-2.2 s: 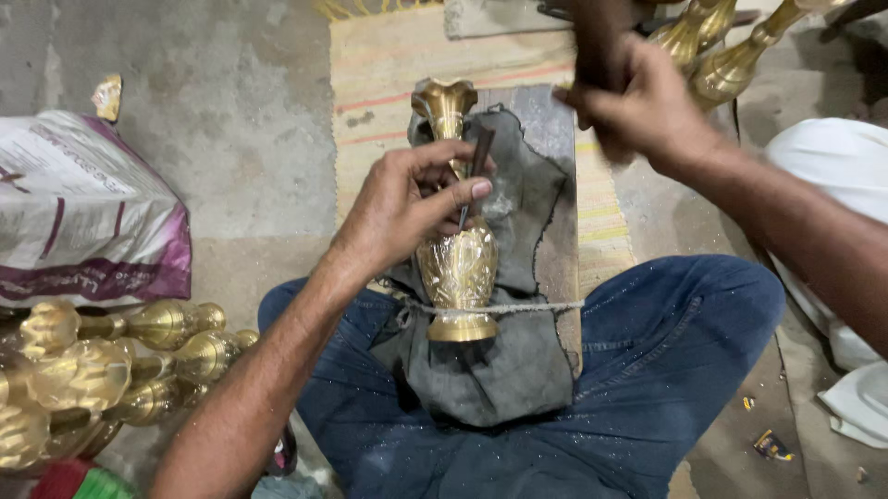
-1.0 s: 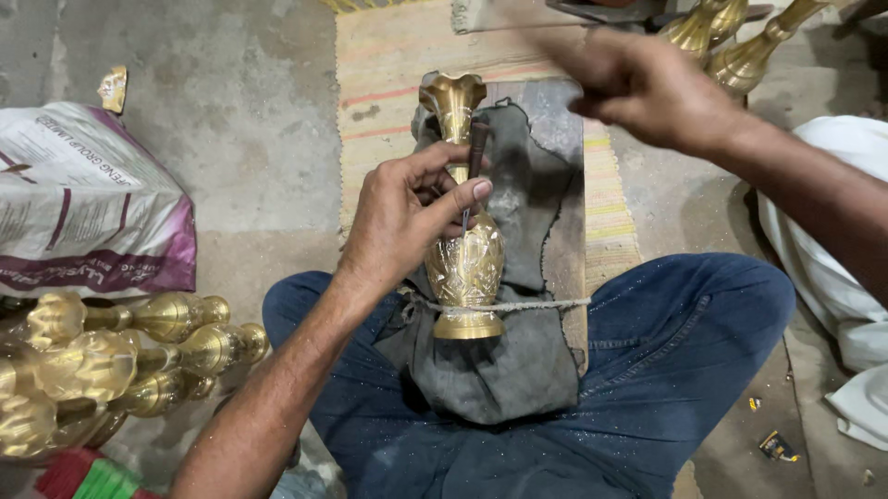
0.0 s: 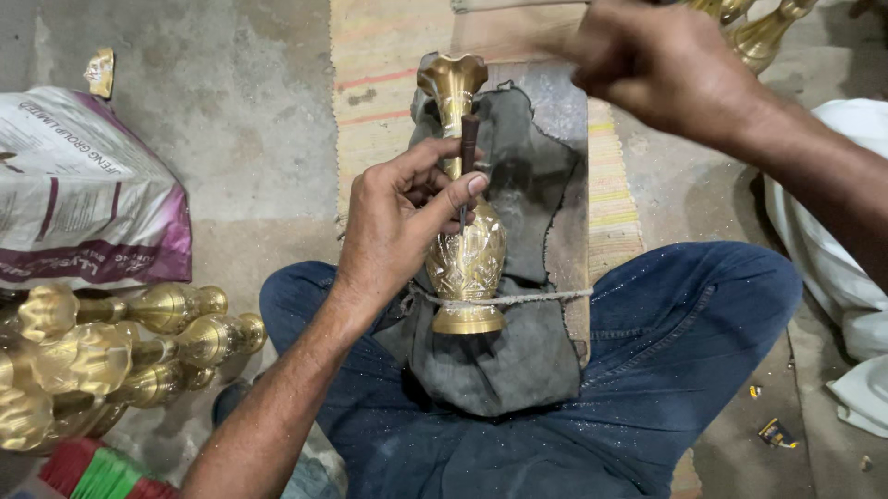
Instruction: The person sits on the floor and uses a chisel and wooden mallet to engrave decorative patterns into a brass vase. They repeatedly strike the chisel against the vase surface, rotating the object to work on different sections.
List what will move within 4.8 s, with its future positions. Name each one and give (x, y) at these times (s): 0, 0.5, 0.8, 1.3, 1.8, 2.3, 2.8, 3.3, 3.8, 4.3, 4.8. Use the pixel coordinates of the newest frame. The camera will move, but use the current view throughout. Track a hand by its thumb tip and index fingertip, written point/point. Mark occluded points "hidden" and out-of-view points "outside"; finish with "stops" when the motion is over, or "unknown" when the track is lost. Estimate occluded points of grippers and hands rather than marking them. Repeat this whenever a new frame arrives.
dark metal chisel: (466, 168) (460, 172) (464, 173) (465, 173) (465, 177) (465, 180) (468, 188) (470, 193) (476, 206) (481, 209) (484, 216)
wooden mallet stick: (555, 37) (603, 36) (545, 85) (544, 77) (548, 65) (596, 43) (616, 66) (605, 60) (584, 93) (563, 124) (570, 117)
left hand: (478, 183)/(475, 152) (469, 196)/(460, 151) (472, 197)/(463, 160) (475, 197)/(470, 158) (473, 202)/(466, 163) (475, 205)/(463, 164) (476, 217)/(464, 172) (479, 220)/(472, 177) (481, 237)/(470, 192) (488, 237)/(482, 186) (482, 246)/(483, 202)
right hand: (574, 76)/(581, 52) (566, 72)/(597, 89) (556, 99)/(545, 54) (579, 91)/(566, 44) (587, 85)/(584, 45) (576, 78)/(601, 67) (579, 83)/(603, 101) (590, 117)/(613, 123) (569, 126)/(582, 121) (602, 128)/(611, 92) (594, 121)/(604, 86)

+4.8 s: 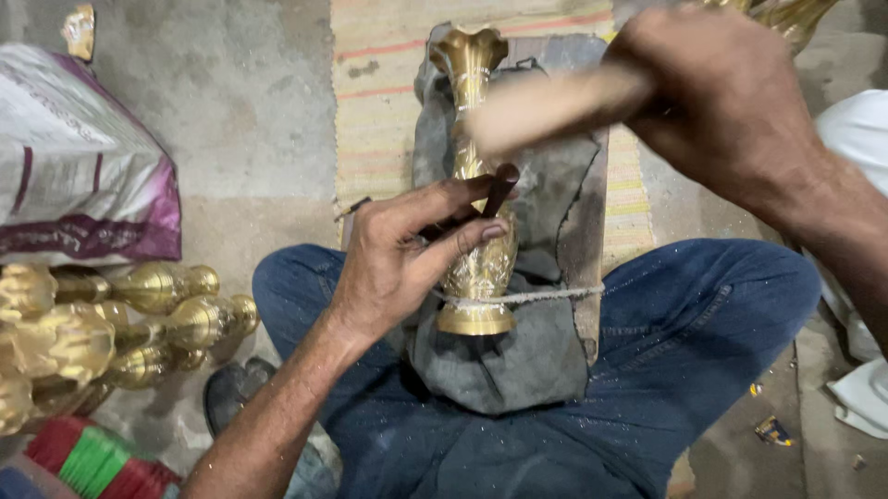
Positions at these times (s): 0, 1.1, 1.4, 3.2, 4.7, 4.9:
dark metal chisel: (493, 204) (436, 199) (448, 190) (438, 221) (421, 261) (417, 261)
wooden mallet stick: (590, 100) (566, 66) outside hidden hidden (416, 198)
left hand: (490, 236)/(493, 189) (455, 210)/(434, 178) (469, 209)/(452, 168) (457, 227)/(435, 215) (444, 249)/(415, 242) (439, 258)/(416, 249)
right hand: (616, 105)/(629, 67) (600, 91)/(603, 32) (576, 52)/(560, 15) unknown

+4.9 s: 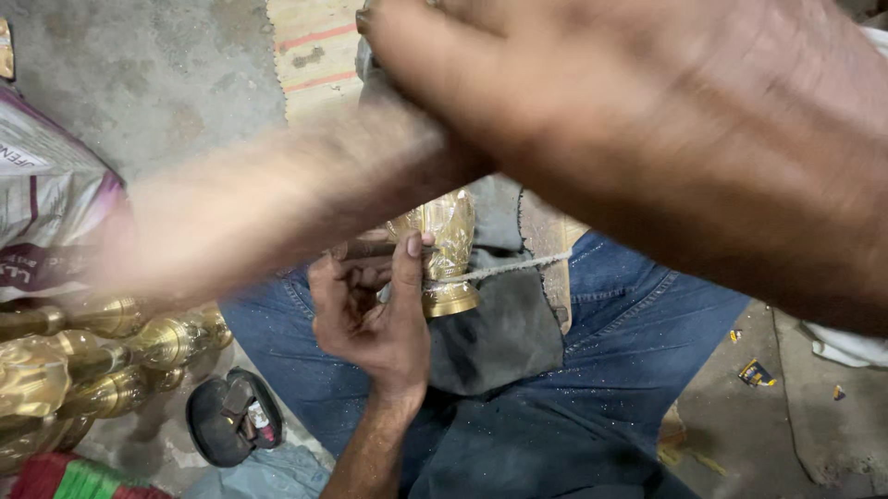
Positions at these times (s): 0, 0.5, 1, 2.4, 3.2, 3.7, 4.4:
dark metal chisel: (382, 249) hidden hidden (399, 228) hidden hidden hidden
wooden mallet stick: (354, 180) (417, 212) (410, 209) hidden (474, 139) (468, 152) (488, 162)
left hand: (404, 244)/(379, 237) (404, 270)/(368, 265) (389, 271)/(347, 256) (416, 236)/(392, 201) (421, 237)/(394, 215) (426, 236)/(398, 217) (431, 245)/(406, 221)
right hand: (513, 115)/(505, 64) (494, 141)/(519, 90) (509, 141)/(534, 82) unknown

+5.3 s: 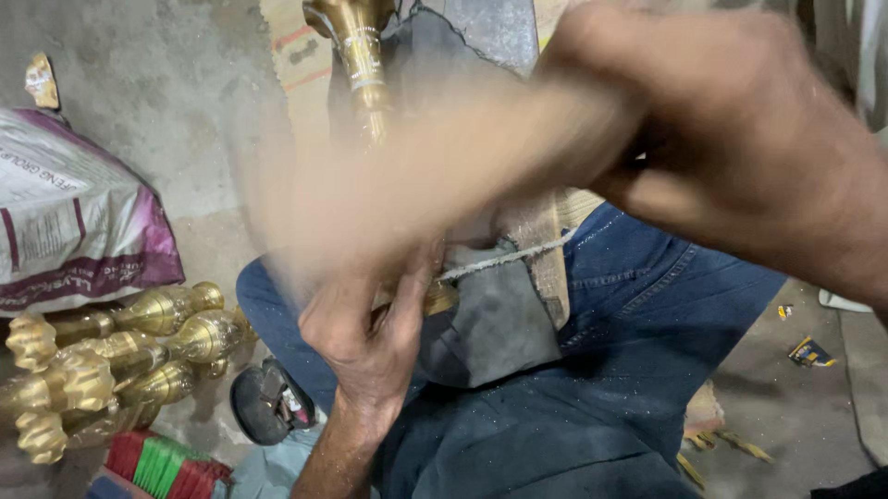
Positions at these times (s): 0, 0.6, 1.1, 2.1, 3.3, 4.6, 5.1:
dark metal chisel: hidden hidden (347, 241) (419, 126) (413, 121) (385, 187) (386, 198)
wooden mallet stick: (493, 152) (559, 155) (450, 147) outside outside (279, 76) (291, 72)
engraved brass vase: (397, 180) (397, 180) (401, 184) (373, 189) stops
left hand: (425, 255)/(401, 239) (430, 250)/(402, 234) (360, 234)/(334, 220) (429, 146)/(426, 101) (427, 134)/(422, 115) (410, 185)/(390, 202) (416, 190)/(387, 194)
right hand: (580, 139)/(570, 96) (598, 107)/(609, 90) (451, 225)/(444, 115) (525, 49)/outside outside (300, 11)/outside (379, 2)/outside

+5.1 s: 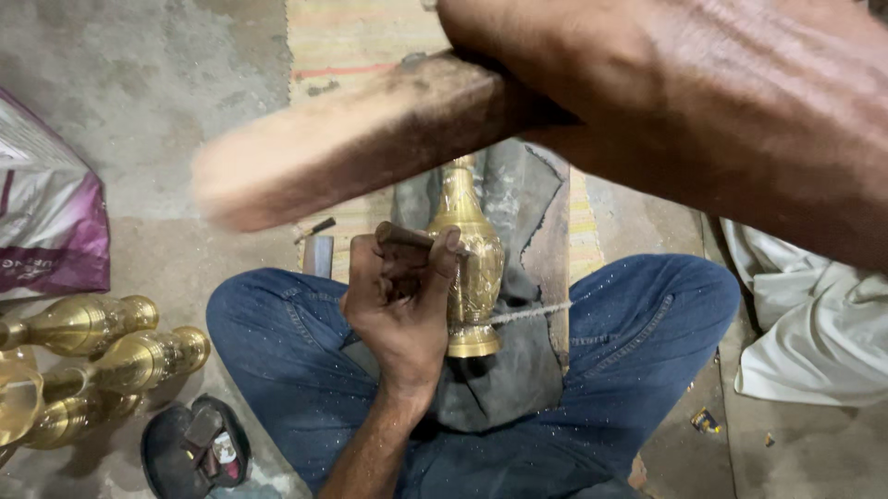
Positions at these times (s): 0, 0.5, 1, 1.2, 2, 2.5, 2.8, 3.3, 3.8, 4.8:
dark metal chisel: (420, 241) (420, 230) (420, 219) (420, 220) (401, 188) (460, 207) (501, 186) (517, 211) (505, 200) (483, 182)
wooden mallet stick: (423, 122) (478, 172) (460, 108) (431, 91) (514, 55) (506, 75) (582, 161) (686, 175) (692, 135) (577, 140)
left hand: (452, 239)/(421, 237) (453, 245)/(422, 241) (439, 218)/(417, 224) (445, 225)/(419, 233) (419, 196)/(408, 177) (476, 196)/(468, 168) (494, 213)/(505, 180) (503, 237)/(523, 205) (494, 224)/(509, 187) (482, 210)/(491, 176)
right hand: (520, 95)/(500, 68) (559, 117)/(534, 76) (548, 49)/(549, 34) (524, 69)/(514, 22) (547, 86)/(560, 46) (539, 103)/(550, 59) (562, 196)/(586, 171) (620, 182)/(644, 173) (611, 190)/(630, 185) (583, 165)/(596, 160)

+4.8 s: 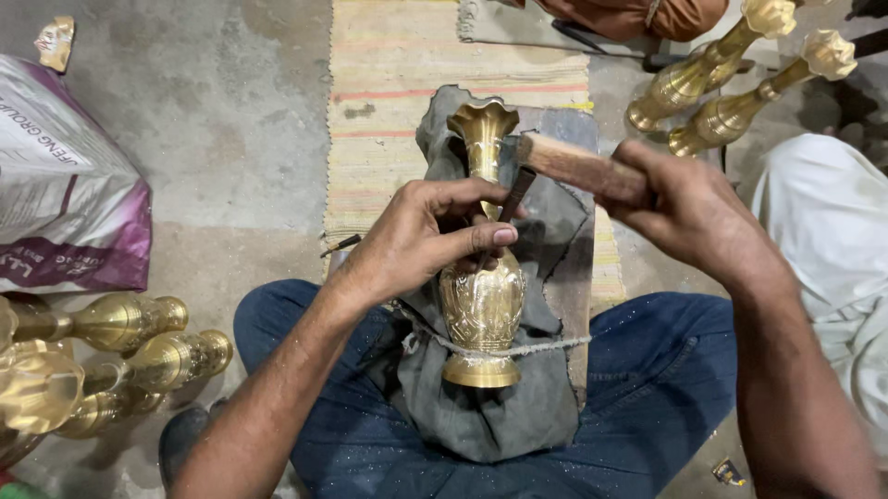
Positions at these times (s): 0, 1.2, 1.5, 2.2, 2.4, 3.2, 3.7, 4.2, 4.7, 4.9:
dark metal chisel: (508, 211) (428, 241) (427, 246) (435, 231) (440, 231) (436, 225) (439, 221) stops
wooden mallet stick: (604, 173) (444, 89) (411, 132) (404, 72) (435, 118) (455, 118) (432, 68) (475, 104) (476, 110) (475, 117)
left hand: (505, 238)/(515, 205) (452, 239)/(431, 246) (450, 246)/(428, 255) (455, 231)/(437, 233) (459, 230)/(441, 227) (455, 230)/(441, 225) (459, 225)/(444, 219) (462, 226)/(444, 221) stops
right hand: (609, 198)/(622, 194) (488, 96)/(495, 61) (472, 115)/(472, 83) (501, 48)/(545, 41) (500, 60)/(514, 34) (487, 74)/(491, 59) (497, 91)/(507, 73) (517, 113)/(501, 103) (531, 91)/(517, 72) (539, 100)/(524, 76)

